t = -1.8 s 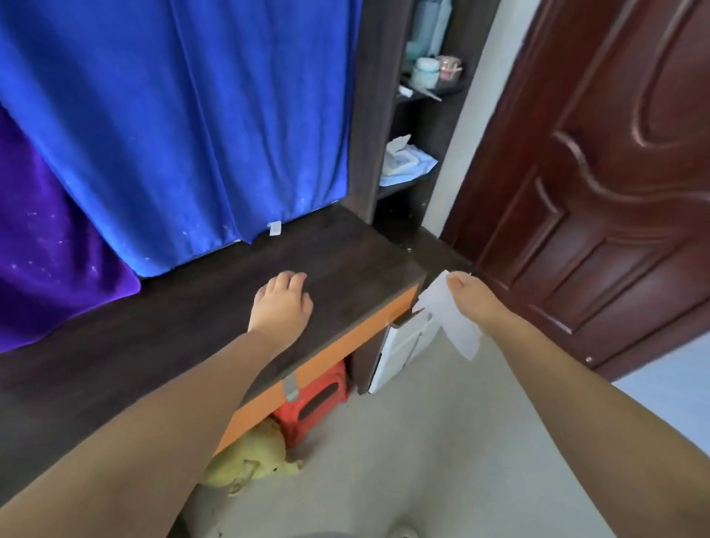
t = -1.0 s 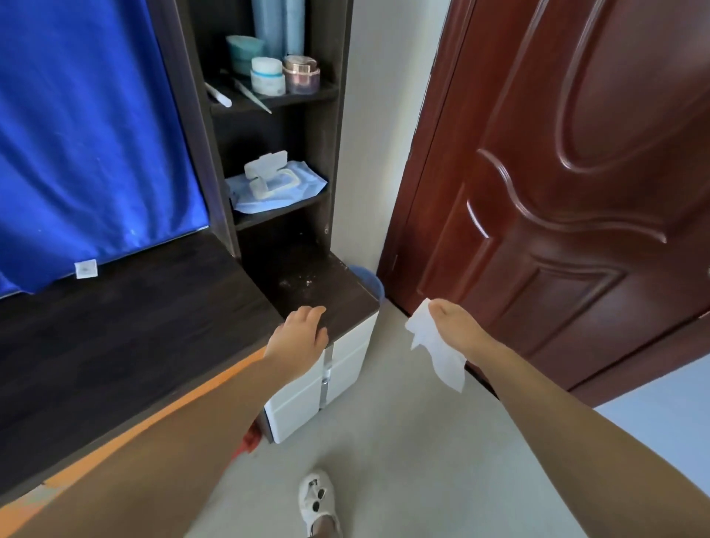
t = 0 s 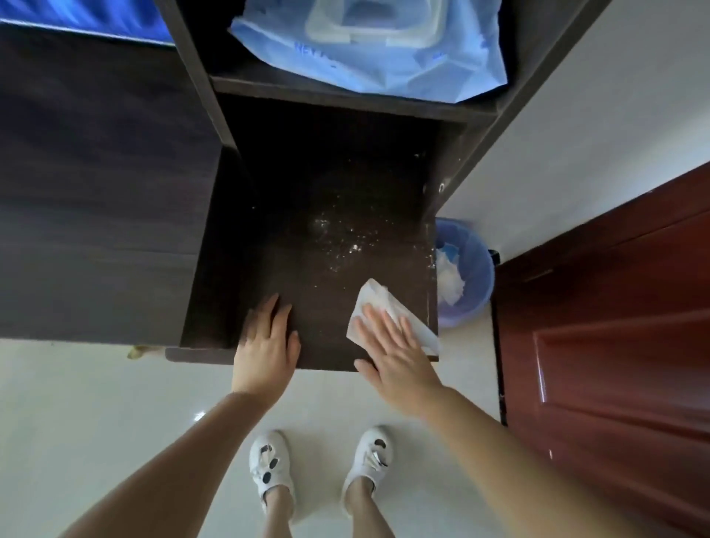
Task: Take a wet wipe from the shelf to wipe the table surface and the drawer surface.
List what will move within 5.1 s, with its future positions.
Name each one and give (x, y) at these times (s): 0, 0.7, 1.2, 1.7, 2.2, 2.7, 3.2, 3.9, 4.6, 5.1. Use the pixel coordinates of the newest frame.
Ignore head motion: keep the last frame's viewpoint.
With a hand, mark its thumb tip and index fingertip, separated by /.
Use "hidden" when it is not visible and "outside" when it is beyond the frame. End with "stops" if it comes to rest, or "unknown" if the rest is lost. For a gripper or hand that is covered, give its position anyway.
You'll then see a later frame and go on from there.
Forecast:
white wet wipe: (386, 314) (415, 238) (373, 197) (389, 175) (406, 167) (393, 161) (294, 184) (299, 142) (400, 174) (317, 192)
left hand: (294, 332)/(285, 317) (290, 308)/(280, 291) (287, 306)/(281, 290) (288, 307)/(282, 287) stops
right hand: (357, 352)/(361, 319) (395, 277)/(404, 239) (349, 225)/(355, 192) (358, 192)/(375, 169) (377, 176)/(404, 158) (371, 176)/(381, 154) (277, 215)/(272, 180) (286, 163)/(279, 143) (371, 197)/(394, 175) (300, 232)/(305, 196)

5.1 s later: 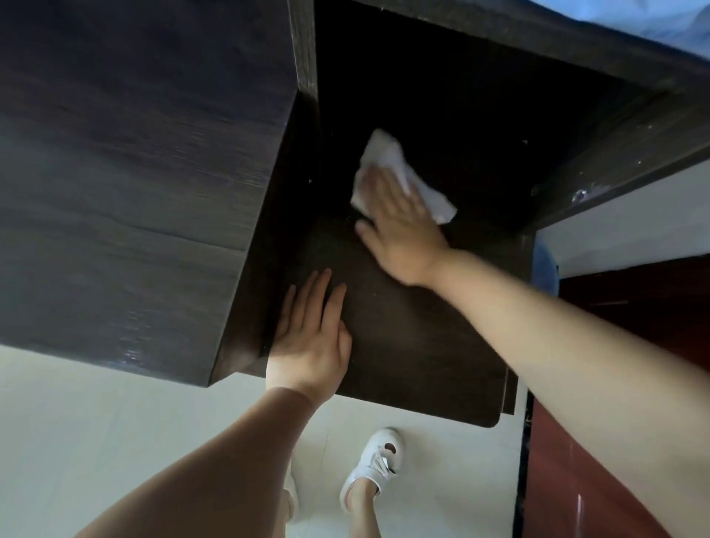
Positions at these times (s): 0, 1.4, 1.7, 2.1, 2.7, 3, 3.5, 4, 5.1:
white wet wipe: (394, 172) (361, 185) (454, 136) (424, 242) (363, 193) (317, 311) (339, 343) (276, 363) (516, 293)
left hand: (337, 318)/(334, 282) (338, 319)/(335, 285) (339, 318)/(336, 285) (338, 320)/(335, 285) (319, 347)/(328, 308) (237, 411)/(254, 371) (193, 381)/(182, 334) (171, 392)/(190, 338) (354, 381)/(352, 339)
right hand: (364, 220)/(375, 175) (345, 238)/(335, 194) (428, 175)/(428, 137) (418, 293)/(396, 253) (336, 237)/(334, 192) (305, 369)/(280, 321) (321, 397)/(310, 351) (279, 412)/(252, 370) (485, 324)/(501, 285)

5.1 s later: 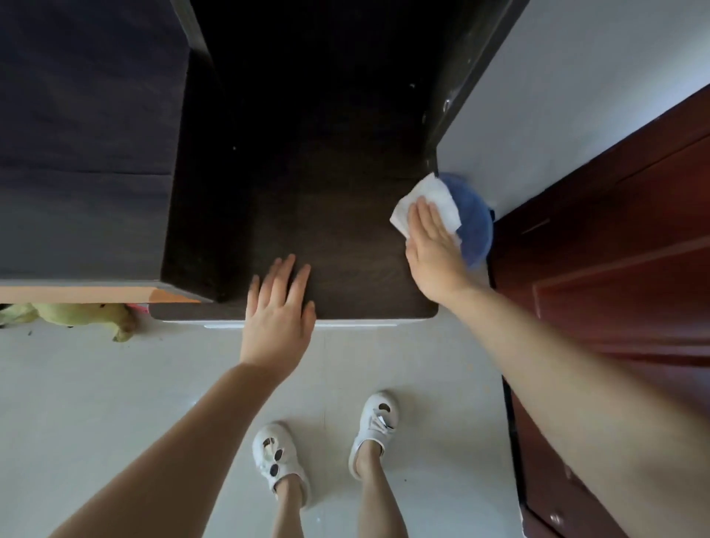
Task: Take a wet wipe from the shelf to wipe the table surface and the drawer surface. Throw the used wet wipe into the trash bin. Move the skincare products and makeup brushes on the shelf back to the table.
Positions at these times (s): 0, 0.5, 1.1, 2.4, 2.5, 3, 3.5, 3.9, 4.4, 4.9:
white wet wipe: (428, 205) (539, 228) (532, 187) hidden hidden hidden hidden hidden hidden hidden
left hand: (308, 304)/(302, 275) (418, 240)/(415, 201) (488, 236)/(481, 225) (606, 136)/(584, 98) (632, 125)/(608, 78) outside unknown
right hand: (412, 238)/(416, 203) (564, 233)/(540, 234) (548, 180)/(534, 189) (638, 104)/(631, 70) (686, 79)/(669, 39) outside unknown

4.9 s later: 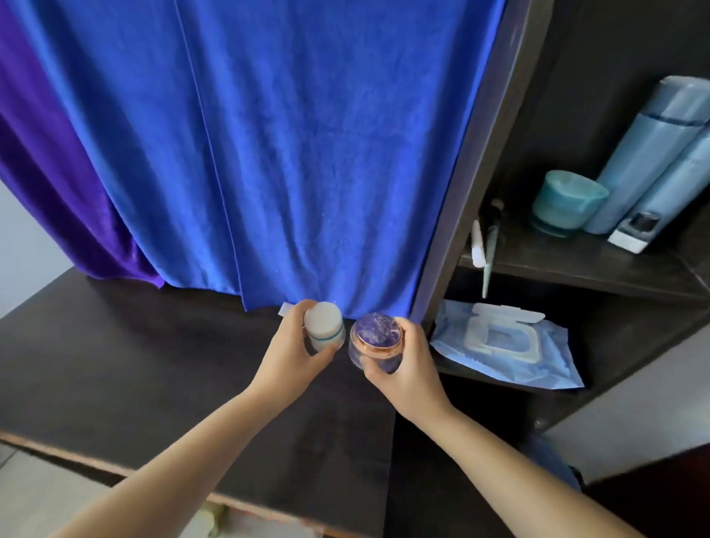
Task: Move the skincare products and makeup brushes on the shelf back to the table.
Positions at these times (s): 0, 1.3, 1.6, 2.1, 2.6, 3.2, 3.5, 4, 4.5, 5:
small white jar with blue band: (324, 326) hidden hidden hidden hidden (301, 340) stops
rose-gold lidded jar: (376, 341) (357, 354) stops
white-handled makeup brush: (478, 241) (478, 241) (446, 260) (393, 293) (339, 327) (224, 341) stops
green-handled makeup brush: (490, 246) (490, 246) (509, 254) (546, 270) (435, 380) (249, 361) (250, 364) (257, 347) stops
teal cream jar: (567, 202) (567, 202) (567, 202) (567, 202) (567, 202) (567, 202) (567, 202) (567, 202) (572, 196) (571, 237)
small square bottle with black cap: (635, 232) (635, 232) (635, 232) (635, 232) (635, 232) (635, 232) (635, 232) (635, 232) (635, 230) (629, 257)
left hand: (341, 342)/(325, 310) (484, 258)/(496, 247) (499, 217)/(503, 208) (497, 231)/(496, 218) (341, 342)/(348, 314) (216, 344)/(217, 332) (223, 342)/(215, 329) (424, 273)/(422, 257) (598, 216)/(553, 162) (599, 271)/(570, 190)
right hand: (357, 358)/(383, 325) (526, 272)/(512, 277) (512, 217)/(510, 212) (534, 237)/(562, 255) (421, 351)/(421, 351) (247, 336)/(261, 333) (246, 333)/(270, 328) (435, 267)/(438, 262) (621, 230)/(652, 225) (606, 263)/(631, 249)

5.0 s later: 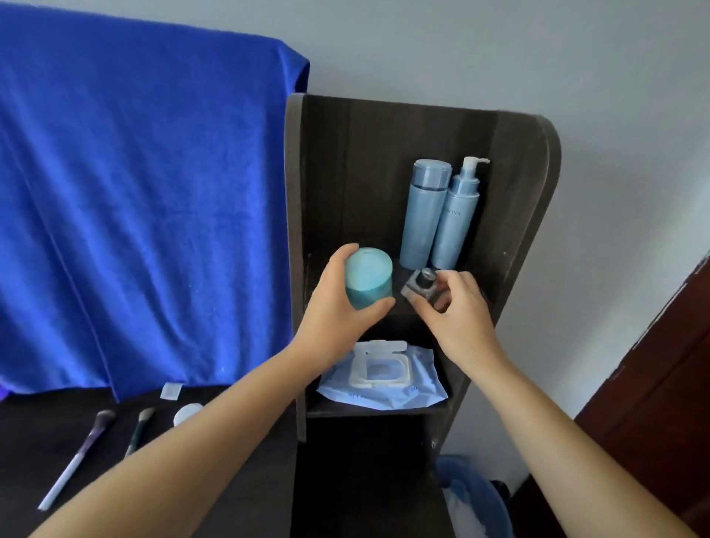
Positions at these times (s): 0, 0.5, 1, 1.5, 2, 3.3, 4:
teal cream jar: (368, 277) (137, 463) (149, 475) (139, 477) stops
small square bottle with black cap: (422, 285) (217, 460) (196, 473) hidden hidden hidden (130, 464)
tall blue capped bottle: (424, 214) (424, 214) (424, 214) (424, 214) (424, 213) outside outside
blue pump bottle: (456, 219) (456, 219) (456, 219) (456, 219) (456, 212) outside (29, 405)
left hand: (392, 300)/(363, 242) (164, 484)/(136, 434) (163, 500)/(147, 447) (309, 351)/(312, 308) (426, 230)/(407, 206) outside outside
right hand: (407, 292)/(424, 279) (212, 476)/(230, 455) (197, 488)/(227, 445) (358, 328)/(359, 308) (443, 227)/(472, 206) outside (1, 428)/(45, 400)

